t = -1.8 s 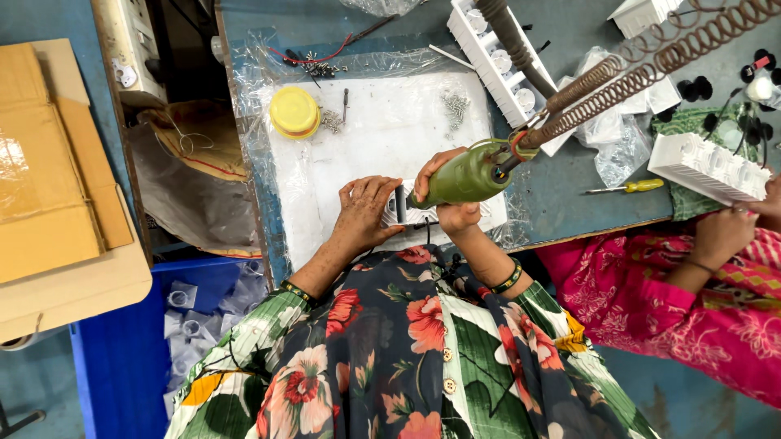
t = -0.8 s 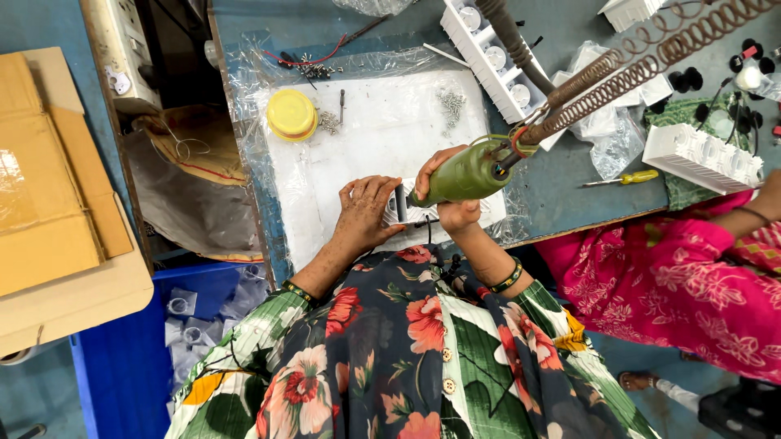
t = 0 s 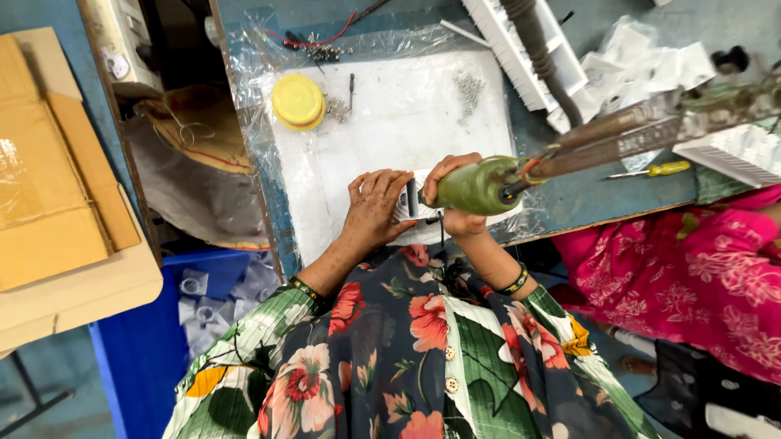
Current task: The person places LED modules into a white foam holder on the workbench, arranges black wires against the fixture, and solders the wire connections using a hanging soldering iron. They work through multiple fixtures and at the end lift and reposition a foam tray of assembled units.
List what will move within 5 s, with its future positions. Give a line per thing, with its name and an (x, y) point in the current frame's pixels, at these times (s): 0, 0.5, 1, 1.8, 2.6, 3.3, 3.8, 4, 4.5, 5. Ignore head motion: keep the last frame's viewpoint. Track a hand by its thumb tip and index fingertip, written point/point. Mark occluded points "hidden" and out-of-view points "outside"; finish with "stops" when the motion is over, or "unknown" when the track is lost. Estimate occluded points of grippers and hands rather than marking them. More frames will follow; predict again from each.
green hanging electric screwdriver: (478, 188) (476, 173) (465, 182) (614, 218) (665, 292) (652, 295) (627, 255) (594, 242) (504, 214) (609, 195)
left hand: (414, 226)/(410, 174) (415, 220)/(410, 169) (406, 221)/(399, 172) (507, 319)/(519, 300) (536, 330)/(541, 318) (509, 324)/(513, 313) (479, 295)/(479, 281) (458, 280)/(463, 269) (425, 264)/(430, 257) (452, 219)/(458, 211)
right hand: (482, 221)/(450, 170) (481, 211)/(440, 155) (475, 220)/(445, 142) (638, 268)/(570, 208) (689, 334)/(620, 274) (679, 337)/(612, 274) (648, 296)/(588, 237) (611, 285)/(559, 223) (514, 258)/(477, 202) (615, 233)/(568, 172)

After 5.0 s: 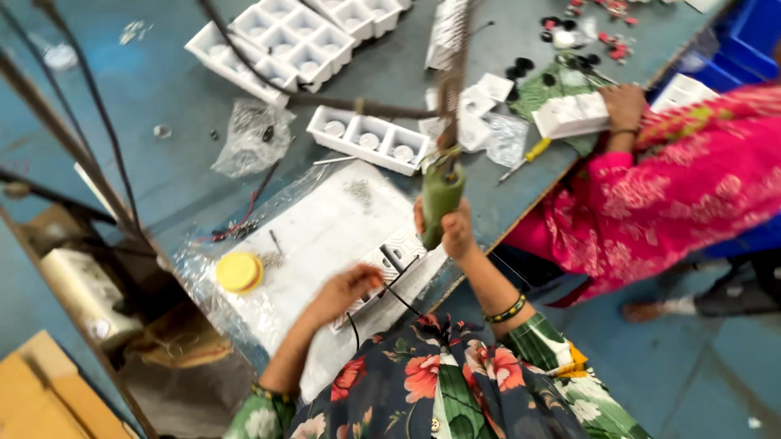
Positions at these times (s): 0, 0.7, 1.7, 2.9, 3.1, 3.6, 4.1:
green hanging electric screwdriver: (441, 202) (417, 195) (414, 209) (395, 227) (395, 229) (387, 235) (393, 236)
left hand: (382, 280)/(386, 272) (374, 195)/(389, 176) (364, 206)/(360, 204) (372, 281)/(377, 276) (376, 279)/(383, 276) (374, 283)/(382, 281) (379, 285)/(381, 268)
right hand: (451, 222)/(417, 204) (437, 219)/(409, 210) (430, 231)/(403, 217) (416, 245)/(373, 238) (416, 248)/(374, 238) (409, 254)/(367, 245) (413, 256)/(372, 245)

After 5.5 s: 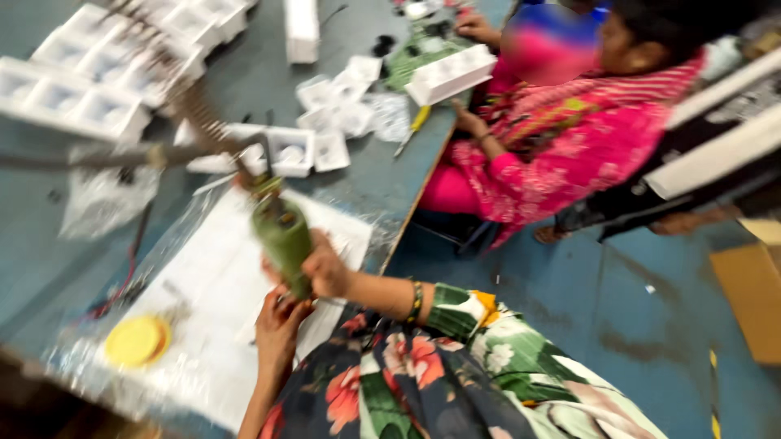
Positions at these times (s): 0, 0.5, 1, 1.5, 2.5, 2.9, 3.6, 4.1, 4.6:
green hanging electric screwdriver: (283, 241) (277, 250) (283, 247) (304, 228) (232, 263) (227, 261) (213, 274) (211, 276) (210, 284)
left hand: (304, 303)/(293, 285) (301, 297)/(285, 276) (308, 301)/(295, 280) (317, 300)/(302, 273) (280, 332)/(229, 312) (279, 333)/(227, 312) (273, 335)/(222, 315) stops
right hand: (309, 265)/(269, 255) (300, 271)/(263, 261) (311, 271)/(268, 263) (328, 240)/(281, 240) (252, 266)/(217, 272) (243, 265)/(215, 270) (229, 280)/(204, 280) (226, 286)/(201, 282) (222, 293)/(200, 289)

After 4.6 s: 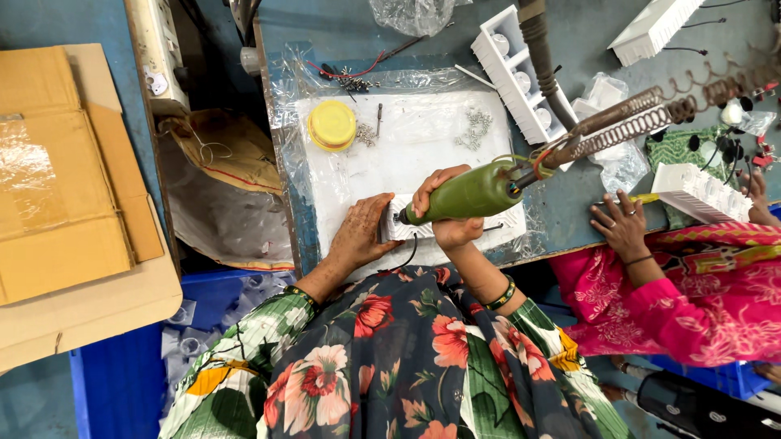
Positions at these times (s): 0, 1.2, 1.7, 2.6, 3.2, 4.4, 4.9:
green hanging electric screwdriver: (466, 195) (440, 225) (598, 190) (623, 181) (565, 206) (570, 239) (561, 238)
left hand: (400, 243)/(391, 195) (397, 239)/(393, 190) (400, 242)/(393, 195) (469, 154)/(472, 137) (472, 134)/(468, 132) (441, 240)/(445, 245) (444, 238)/(448, 247)
right hand: (482, 219)/(441, 184) (435, 237)/(416, 199) (610, 231)/(552, 177) (636, 209)/(590, 169) (572, 236)/(538, 200) (590, 282)/(529, 226) (578, 282)/(520, 226)

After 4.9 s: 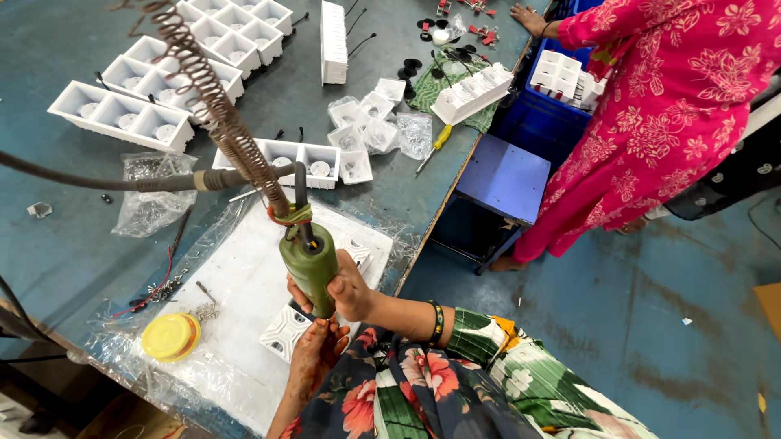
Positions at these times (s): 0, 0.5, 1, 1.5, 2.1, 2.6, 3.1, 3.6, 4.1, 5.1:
green hanging electric screwdriver: (311, 265) (308, 268) (334, 248) (333, 240) (331, 242) (324, 244) (325, 242) (305, 249) (293, 252) (288, 259)
left hand: (323, 313)/(335, 314) (324, 314)/(338, 317) (332, 315)/(342, 312) (330, 309)/(338, 304) (329, 307)/(338, 303) (325, 310)/(334, 301) (326, 316)/(321, 296) (324, 331)/(283, 299) (317, 327)/(280, 295) (316, 325)/(279, 295)
right hand: (337, 286)/(293, 281) (335, 288)/(291, 284) (357, 268)/(309, 262) (357, 256)/(310, 254) (352, 257)/(308, 256) (345, 258)/(302, 256) (346, 258)/(303, 255) (324, 260)/(286, 258) (306, 268)/(276, 262) (304, 277)/(270, 269)

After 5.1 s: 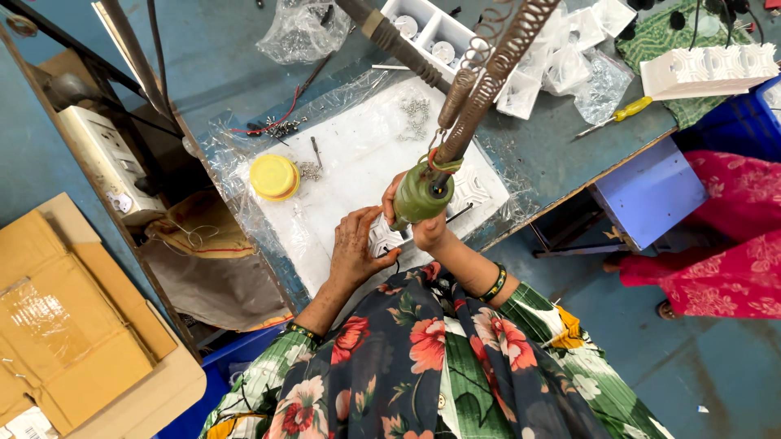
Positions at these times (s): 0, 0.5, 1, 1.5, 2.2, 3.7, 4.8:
green hanging electric screwdriver: (422, 195) (421, 192) (417, 192) (412, 192) (412, 193) (365, 204) (370, 175)
left hand: (396, 253)/(380, 208) (396, 254)/(379, 209) (393, 251)/(377, 208) (393, 251)/(376, 208) (391, 250)/(374, 207) (370, 234)/(365, 212) (368, 220)/(359, 196)
right hand: (434, 227)/(395, 191) (433, 225)/(394, 191) (427, 226)/(389, 187) (424, 227)/(387, 188) (423, 227)/(386, 188) (378, 233)/(359, 190) (384, 211)/(365, 185)

